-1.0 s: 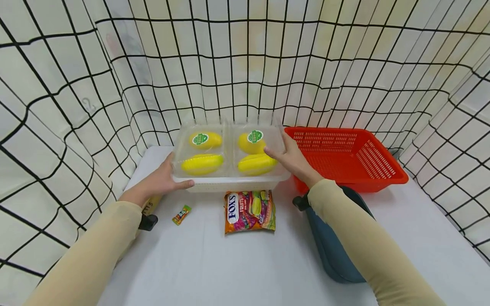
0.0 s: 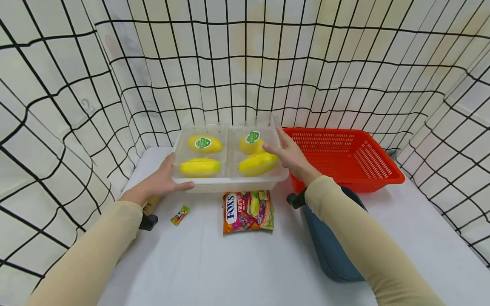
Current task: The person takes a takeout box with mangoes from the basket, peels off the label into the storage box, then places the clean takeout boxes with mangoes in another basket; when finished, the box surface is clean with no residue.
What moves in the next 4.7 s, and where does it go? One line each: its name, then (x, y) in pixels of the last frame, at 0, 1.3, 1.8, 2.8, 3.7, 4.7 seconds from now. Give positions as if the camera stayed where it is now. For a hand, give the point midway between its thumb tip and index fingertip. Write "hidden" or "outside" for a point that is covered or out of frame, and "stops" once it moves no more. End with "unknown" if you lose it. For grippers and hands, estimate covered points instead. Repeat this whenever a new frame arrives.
clear plastic takeout box with two mangoes: (256, 150) (265, 143) (268, 147) (263, 177) (241, 278) (244, 269)
round green and white sticker label: (252, 138) (263, 131) (267, 136) (260, 163) (238, 262) (244, 259)
right hand: (262, 135) (278, 132) (282, 138) (287, 160) (268, 244) (254, 227)

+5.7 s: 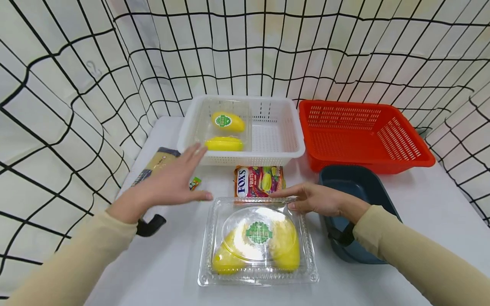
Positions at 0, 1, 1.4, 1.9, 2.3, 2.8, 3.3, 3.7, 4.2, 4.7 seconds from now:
left hand: (201, 172) (225, 228) stops
right hand: (269, 202) (276, 233) (274, 231) (272, 228) (257, 223) (244, 229) (241, 232) (237, 232) (245, 233) (262, 229)

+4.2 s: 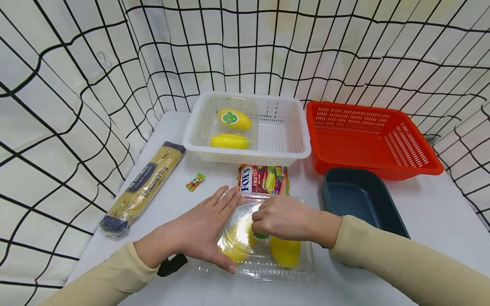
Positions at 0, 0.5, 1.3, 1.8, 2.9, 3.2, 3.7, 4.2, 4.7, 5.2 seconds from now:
round green and white sticker label: (261, 232) (268, 227) (304, 208) (342, 176) (339, 192) stops
right hand: (248, 232) (266, 229) (305, 203) (342, 173) (333, 190) (333, 191) (333, 191) (335, 191) (338, 191) (343, 186)

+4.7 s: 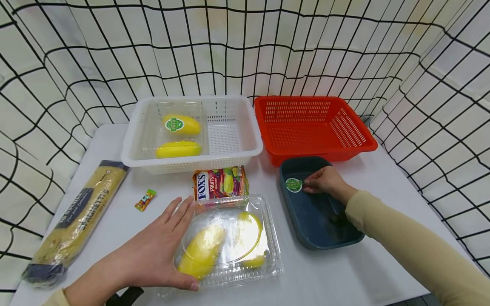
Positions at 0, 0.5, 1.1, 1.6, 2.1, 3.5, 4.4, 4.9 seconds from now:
clear plastic takeout box with two mangoes: (222, 243) (222, 243) (220, 244) (221, 244) (221, 244) (225, 251) (234, 253) (232, 256)
right hand: (295, 181) (299, 176) (282, 174) (247, 202) (236, 232) (235, 250) (237, 214) (246, 223)

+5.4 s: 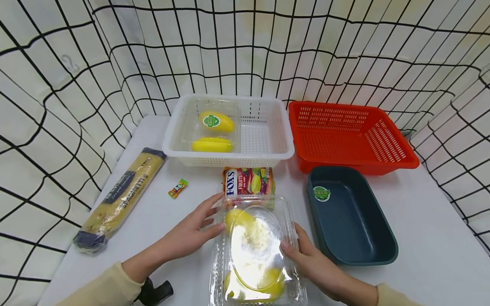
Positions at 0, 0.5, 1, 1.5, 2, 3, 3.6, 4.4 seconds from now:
clear plastic takeout box with two mangoes: (256, 252) (256, 252) (259, 251) (261, 247) (263, 248) (271, 243) (312, 163) (339, 120)
left hand: (217, 207) (221, 212) (220, 215) (219, 214) (206, 182) (176, 138) unknown
right hand: (277, 228) (279, 239) (282, 241) (281, 238) (280, 238) (287, 231) (333, 160) (353, 114)

